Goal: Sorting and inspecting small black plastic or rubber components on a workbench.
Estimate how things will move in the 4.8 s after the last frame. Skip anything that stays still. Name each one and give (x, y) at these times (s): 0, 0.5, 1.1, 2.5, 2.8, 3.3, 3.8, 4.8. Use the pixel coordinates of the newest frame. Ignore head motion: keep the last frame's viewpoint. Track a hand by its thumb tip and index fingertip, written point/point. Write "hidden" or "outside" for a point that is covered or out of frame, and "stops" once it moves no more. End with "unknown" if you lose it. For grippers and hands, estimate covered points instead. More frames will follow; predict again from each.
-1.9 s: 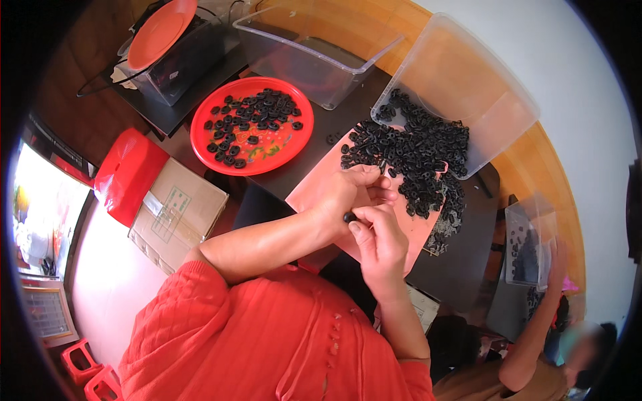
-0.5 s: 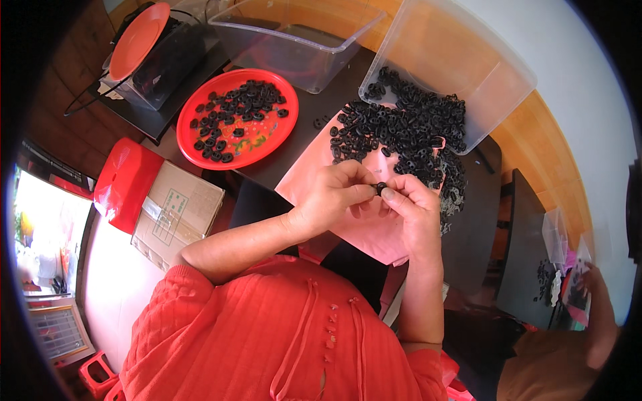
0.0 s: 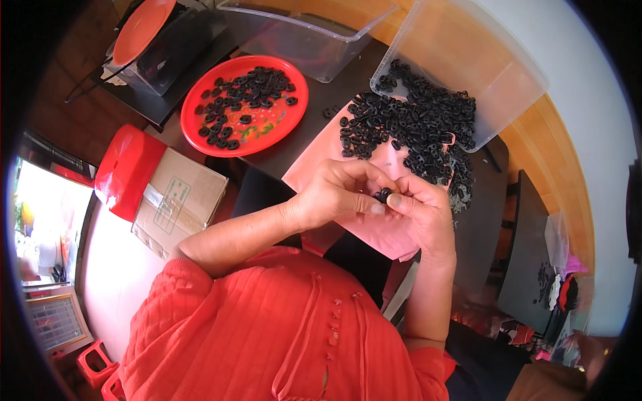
small black oval plastic buckle: (384, 194) (381, 201) (382, 208) (383, 214) (383, 219) (381, 211) hidden hidden
left hand: (379, 207)/(390, 187) (376, 215)/(390, 200) (376, 219)/(386, 205) (382, 228)/(390, 211) (380, 233)/(385, 215) (377, 218)/(373, 207) (351, 172)/(358, 166) (394, 183)/(398, 176)
right hand: (391, 196)/(391, 198) (388, 201)/(385, 200) (388, 210)/(388, 211) (390, 212)/(386, 213) (390, 216)/(384, 214) (393, 211)/(382, 209) (429, 201)/(432, 196) (404, 182)/(403, 186)

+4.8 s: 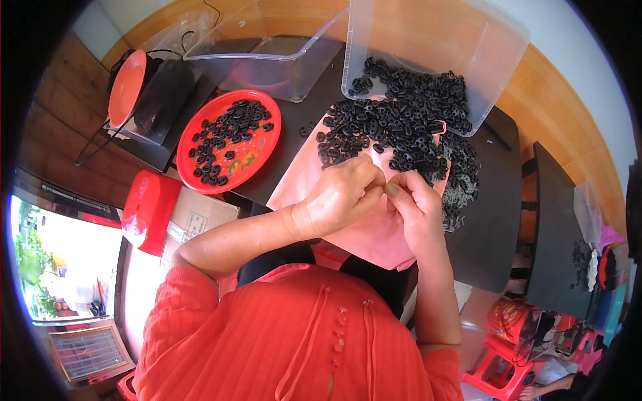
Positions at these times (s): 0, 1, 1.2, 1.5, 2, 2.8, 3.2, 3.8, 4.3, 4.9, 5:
left hand: (375, 190)/(378, 182) (370, 197)/(371, 192) (370, 202)/(376, 193) (372, 202)/(376, 196) (372, 196)/(374, 200) (372, 201)/(371, 201) (357, 187)/(359, 190) (357, 212)/(361, 217) (338, 176)/(340, 170) (338, 186)/(341, 179) (338, 187)/(338, 181)
right hand: (387, 185)/(389, 191) (384, 194)/(384, 197) (386, 197)/(387, 201) (385, 204)/(390, 203) (385, 200)/(389, 197) (384, 202)/(390, 201) (385, 197)/(388, 195) (371, 217)/(376, 214) (383, 209)/(387, 210) stops

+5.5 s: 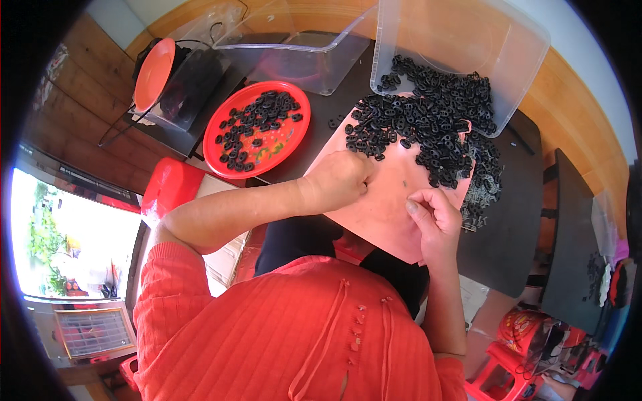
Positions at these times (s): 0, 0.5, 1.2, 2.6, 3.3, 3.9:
small black plastic component: (366, 184) (387, 192) (389, 196) (377, 182) (387, 182) (385, 193)
left hand: (362, 184)/(364, 178) (384, 193)/(386, 192) (383, 194)/(385, 193) (373, 184)/(375, 187) (379, 184)/(380, 187) (384, 209)/(390, 183)
right hand: (410, 203)/(413, 203) (396, 194)/(400, 193) (395, 197)/(398, 198) (397, 160)/(397, 156) (394, 183)/(391, 174) (395, 187)/(396, 178)

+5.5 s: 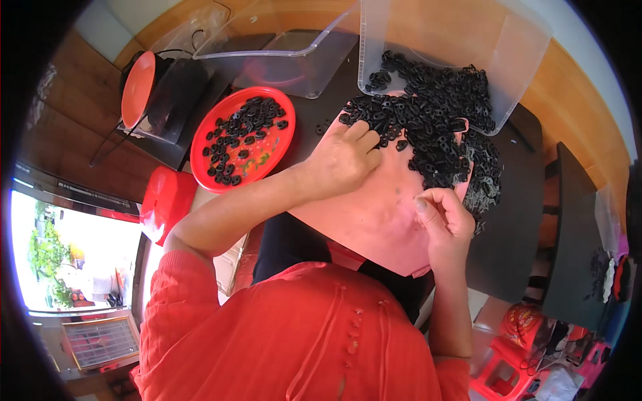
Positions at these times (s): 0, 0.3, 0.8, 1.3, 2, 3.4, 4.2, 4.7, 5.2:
small dark buckle insert: hidden hidden hidden hidden hidden (385, 192) hidden hidden (372, 187)
left hand: (364, 167)/(371, 159) (366, 187)/(372, 180) (374, 184)/(380, 176) (382, 172)/(382, 166) (378, 221)/(383, 227) (380, 199)/(384, 188) (372, 194)/(377, 187) (386, 199)/(388, 195) (366, 188)/(370, 185)
right hand: (419, 201)/(420, 204) (421, 202)/(423, 205) (420, 204)/(422, 206) (427, 201)/(428, 204) (390, 228)/(393, 222) (396, 184)/(398, 181) (387, 186)/(392, 190) (404, 193)/(408, 190) (384, 189)/(387, 187)

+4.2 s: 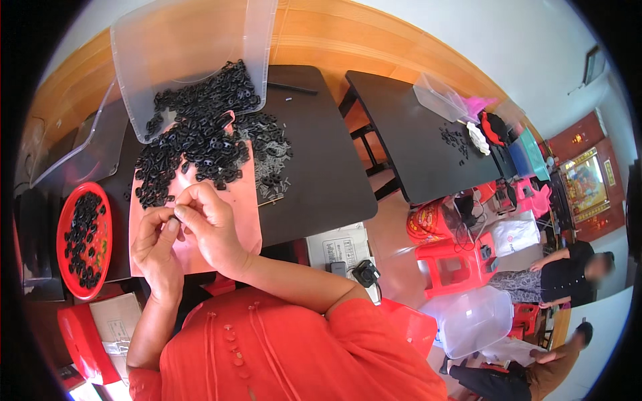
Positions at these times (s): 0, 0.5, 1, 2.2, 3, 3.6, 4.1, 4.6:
small dark buckle insert: hidden hidden (174, 217) (178, 221) (179, 229) (187, 247) (145, 244) (158, 254)
small black oval plastic buckle: hidden hidden hidden hidden hidden (160, 216) (179, 218) (179, 214)
left hand: (175, 222)/(174, 214) (188, 218)/(188, 215) (172, 220)/(173, 216) (178, 224)/(179, 223) (178, 234)/(180, 234) (187, 251)/(185, 253) (143, 247)/(147, 246) (155, 257)/(157, 257)
right hand: (178, 209)/(182, 209) (194, 205)/(195, 200) (181, 212)/(181, 210) (183, 219)/(183, 216) (195, 179)/(189, 179) (164, 210)/(160, 208) (188, 208)/(176, 209) (183, 214)/(180, 207)

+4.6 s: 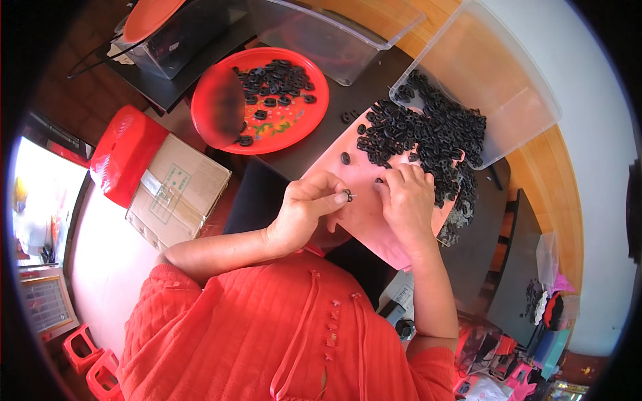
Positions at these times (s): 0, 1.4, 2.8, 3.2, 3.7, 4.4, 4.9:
small dark buckle insert: (348, 195) (390, 164) (392, 185) hidden hidden hidden hidden
small black oval plastic buckle: (379, 180) (389, 196) (395, 182) (394, 196) (392, 206) (383, 216) hidden
left hand: (342, 194)/(344, 196) (383, 163)/(386, 164) (387, 187)/(386, 188) (395, 205)/(398, 181) (393, 224)/(397, 202) (389, 230)/(386, 217) (290, 103)/(295, 88)
right hand: (382, 184)/(386, 178) (389, 201)/(393, 192) (401, 186)/(402, 176) (404, 191)/(408, 173) (399, 202)/(396, 203) (397, 211)/(385, 217) (434, 202)/(431, 200)

